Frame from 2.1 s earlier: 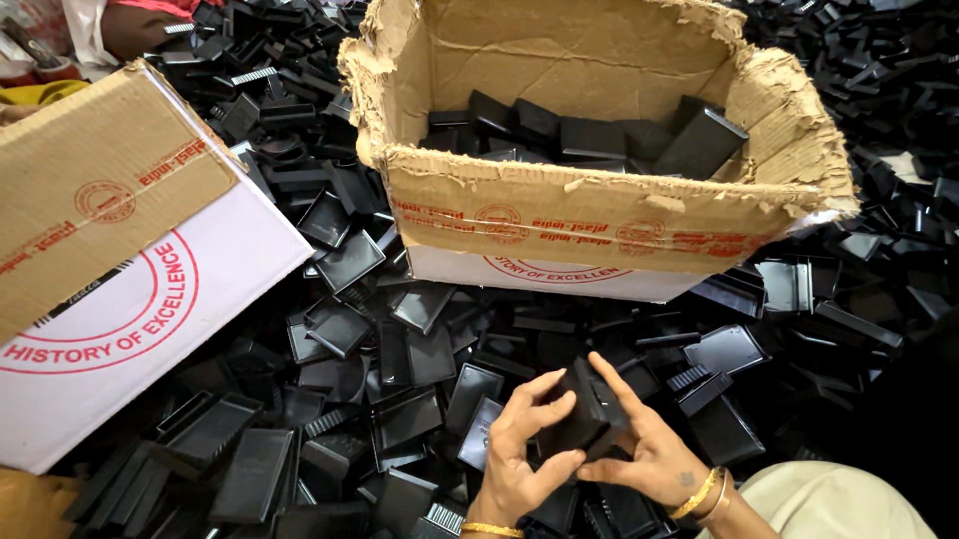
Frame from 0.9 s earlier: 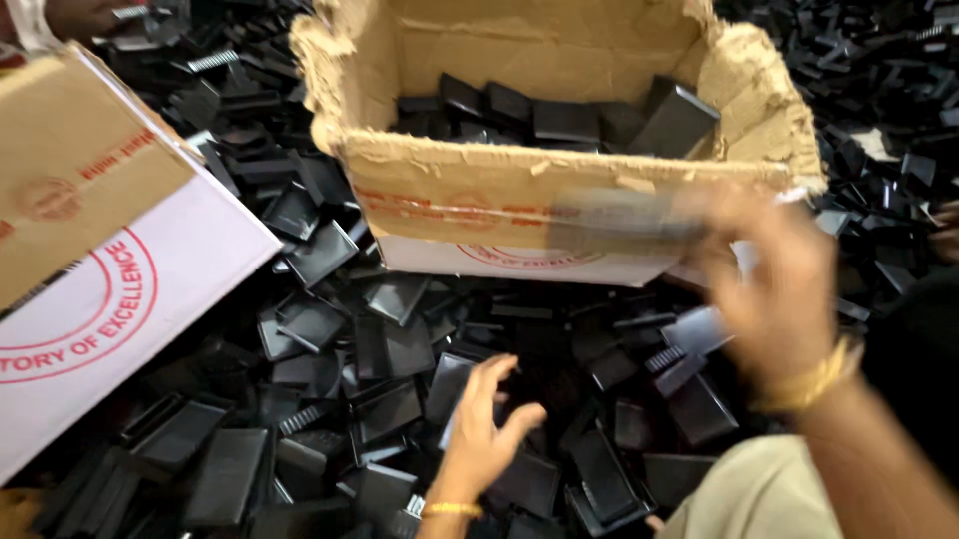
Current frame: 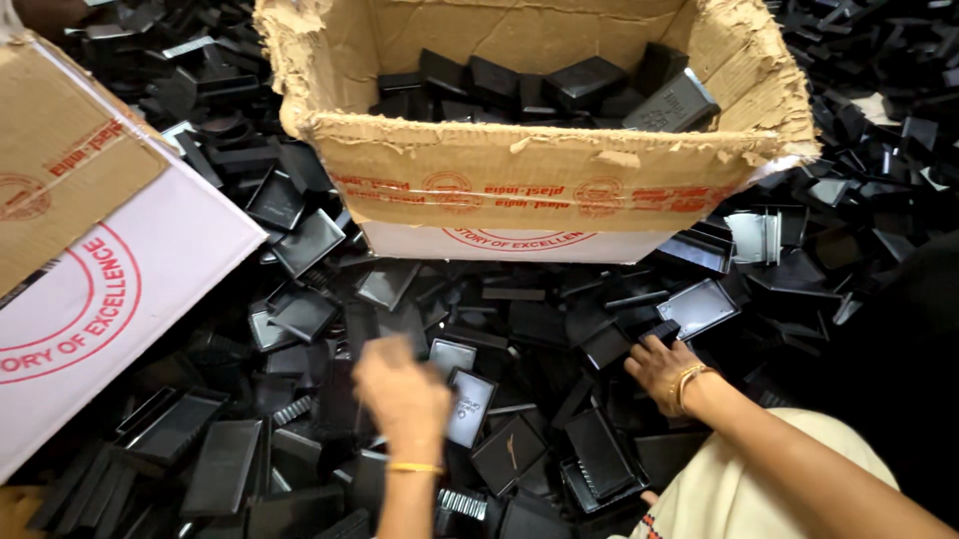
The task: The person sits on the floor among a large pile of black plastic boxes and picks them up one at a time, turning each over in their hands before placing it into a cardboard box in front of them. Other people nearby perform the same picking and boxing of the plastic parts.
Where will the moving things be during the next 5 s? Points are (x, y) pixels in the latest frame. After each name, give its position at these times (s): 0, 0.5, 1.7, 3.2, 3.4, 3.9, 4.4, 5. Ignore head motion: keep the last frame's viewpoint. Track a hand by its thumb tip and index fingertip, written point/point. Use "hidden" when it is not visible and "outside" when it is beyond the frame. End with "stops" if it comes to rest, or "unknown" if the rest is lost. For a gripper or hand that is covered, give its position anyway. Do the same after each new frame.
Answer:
black plastic box: (387, 326) (525, 372) (547, 372) (606, 76) stops
black plastic box: hidden hidden hidden (395, 323) (494, 358) (524, 365) (523, 367) (521, 325)
left hand: (432, 377)/(402, 349) (530, 415)/(502, 343) (526, 401)/(512, 357) (383, 341)/(392, 323) (476, 381)/(462, 338) (506, 415)/(497, 362) (505, 409)/(496, 357) (465, 381)/(461, 351)
right hand: (666, 398)/(630, 365) (583, 413)/(575, 328) (570, 386)/(562, 334) (501, 412)/(508, 395) (520, 402)/(527, 351) (549, 368)/(552, 292) (546, 370)/(552, 290) (567, 287)/(555, 257)

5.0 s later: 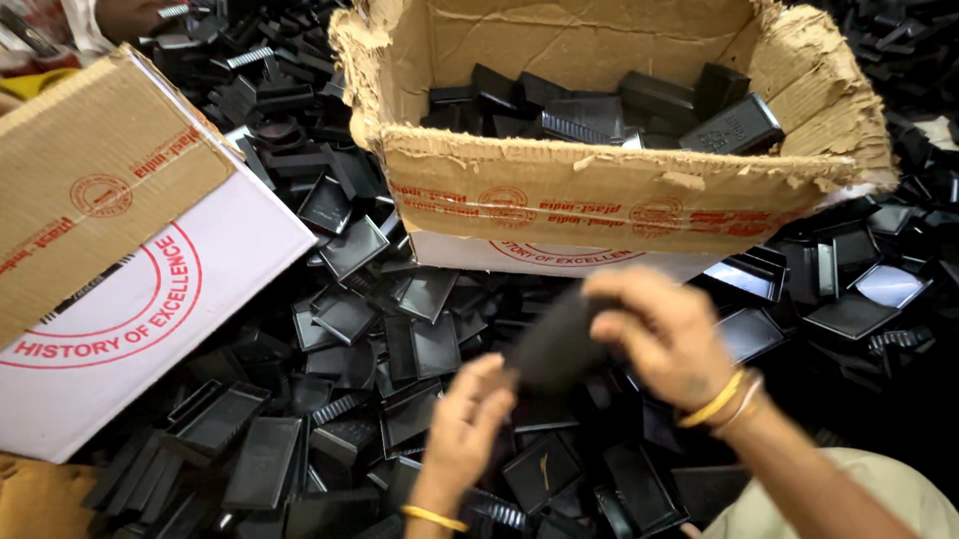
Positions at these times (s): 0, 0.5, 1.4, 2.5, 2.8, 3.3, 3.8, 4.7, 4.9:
black plastic box: (562, 341) (667, 123) (667, 123) (667, 123) (667, 123) (667, 123) (667, 123) (667, 123) hidden
black plastic box: hidden hidden (338, 494) (587, 513) (589, 486) (595, 469) (610, 468) (786, 114) (786, 114)
left hand: (504, 395)/(499, 364) (460, 451)/(449, 435) (435, 406)/(356, 402) (603, 498)/(522, 392) (597, 491)/(508, 392) (573, 490)/(511, 384) (596, 497)/(532, 380) (453, 413)/(445, 392) (441, 377)/(423, 356)
right hand: (616, 306)/(605, 275) (562, 463)/(534, 430) (457, 433)/(480, 361) (593, 455)/(542, 393) (595, 458)/(543, 400) (568, 476)/(555, 424) (580, 439)/(559, 402) (582, 361)/(578, 331) (589, 390)/(583, 362)

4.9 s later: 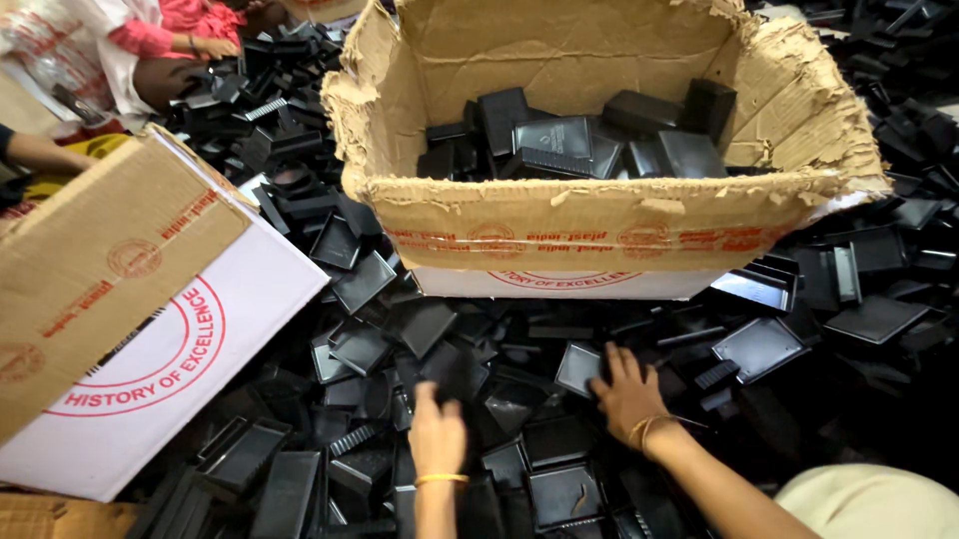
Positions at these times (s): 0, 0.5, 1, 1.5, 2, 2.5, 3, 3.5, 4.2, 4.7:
black plastic box: (450, 374) (537, 421) (562, 423) (578, 390) (678, 118) (637, 152) stops
black plastic box: hidden hidden hidden hidden hidden (429, 373) (585, 449) (590, 443) (633, 213) (654, 100)
left hand: (454, 402)/(435, 382) (560, 451)/(511, 384) (562, 470)/(526, 375) (564, 433)/(549, 394) (482, 387)/(457, 357) (464, 413)/(448, 390) (580, 489)/(564, 396) (609, 493)/(560, 376) (479, 390)/(460, 365) (438, 401)/(417, 385)
right hand: (605, 407)/(597, 378) (581, 473)/(574, 381) (584, 452)/(582, 369) (610, 389)/(601, 358) (666, 237)/(706, 196) (656, 471)/(632, 422) (609, 505)/(584, 400) (603, 485)/(596, 398) (701, 286)/(689, 256) (621, 525)/(624, 457)

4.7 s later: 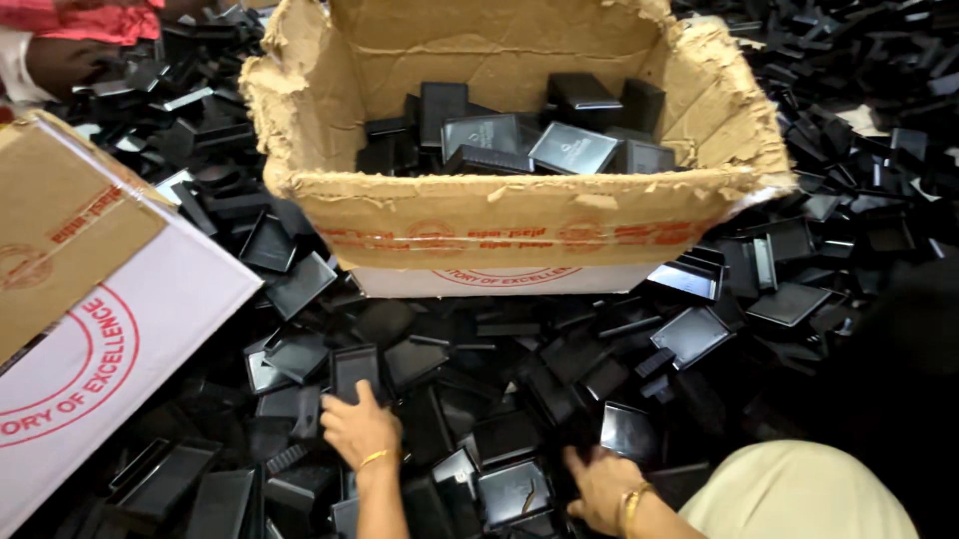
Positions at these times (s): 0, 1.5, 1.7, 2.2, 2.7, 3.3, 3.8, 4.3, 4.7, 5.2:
black plastic box: (357, 374) (514, 403) (521, 396) (529, 370) (667, 25) (618, 112) stops
black plastic box: hidden hidden hidden hidden hidden (433, 381) (523, 396) (532, 397) (526, 381) (672, 61)
left hand: (387, 403)/(363, 388) (523, 434)/(496, 387) (526, 440)/(497, 390) (517, 422)/(501, 372) (405, 384)/(397, 380) (463, 407)/(428, 378) (532, 420)/(508, 369) (545, 439)/(515, 382) (497, 401)/(479, 372) (463, 400)/(453, 371)
right hand: (569, 510)/(571, 445) (524, 461)/(520, 358) (520, 458)/(523, 353) (555, 383)/(557, 329) (621, 179)/(677, 124) (560, 452)/(547, 399) (557, 407)/(556, 376) (557, 403)/(558, 344) (577, 363)/(556, 334) (514, 442)/(491, 418)

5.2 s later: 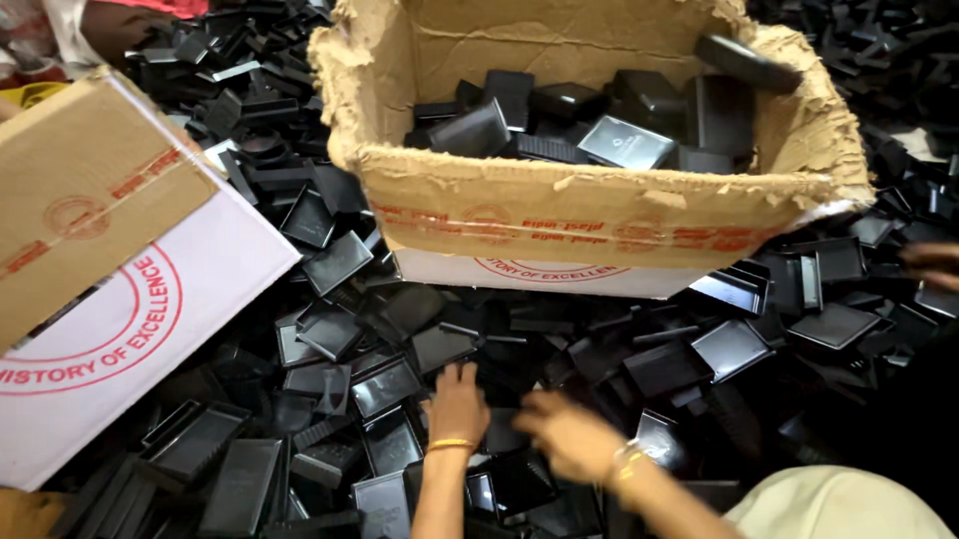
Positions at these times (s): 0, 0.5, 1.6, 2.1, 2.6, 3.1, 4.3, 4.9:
black plastic box: (746, 63) (739, 107) stops
black plastic box: hidden (490, 364) (569, 407) (564, 391) (579, 401) (601, 269) (570, 80) (570, 80)
black plastic box: hidden hidden hidden hidden hidden hidden (554, 407) (583, 385)
left hand: (482, 392)/(474, 363) (495, 382)/(478, 367) (546, 401)/(544, 362) (572, 431)/(564, 380) (592, 452)/(574, 373) (514, 376)/(506, 352) (549, 408)/(525, 380) (585, 444)/(565, 376)
right hand: (535, 440)/(514, 413) (513, 473)/(515, 414) (604, 413)/(573, 356) (584, 427)/(581, 334) (590, 422)/(599, 321) (668, 304)/(670, 275) (569, 455)/(573, 388) (611, 388)/(620, 334)

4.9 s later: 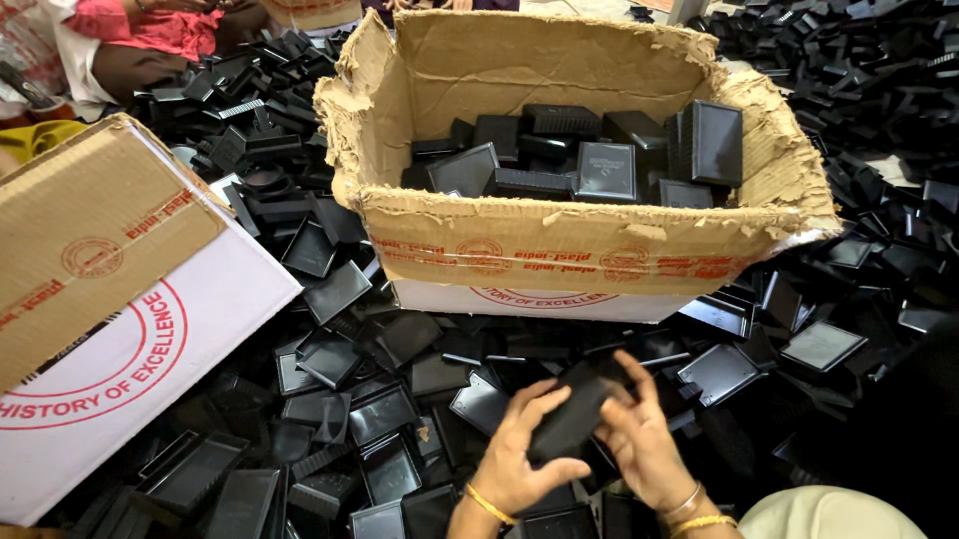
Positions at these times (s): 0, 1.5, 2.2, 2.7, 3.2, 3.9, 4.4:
black plastic box: (577, 409) (618, 121) (618, 121) (618, 121) (618, 121) (618, 121) hidden
black plastic box: hidden (592, 434) (634, 431) (578, 444) (594, 436) (581, 410) (627, 118)
left hand: (581, 468)/(560, 400) (515, 474)/(519, 424) (513, 457)/(512, 443) (577, 487)/(566, 392) (590, 480)/(578, 408) (549, 429)/(533, 392) (534, 527)/(544, 460)
right hand: (605, 411)/(613, 357) (607, 464)/(614, 433) (624, 450)/(638, 390) (589, 488)/(595, 393) (602, 478)/(622, 389) (627, 405)/(618, 370) (617, 463)/(601, 414)

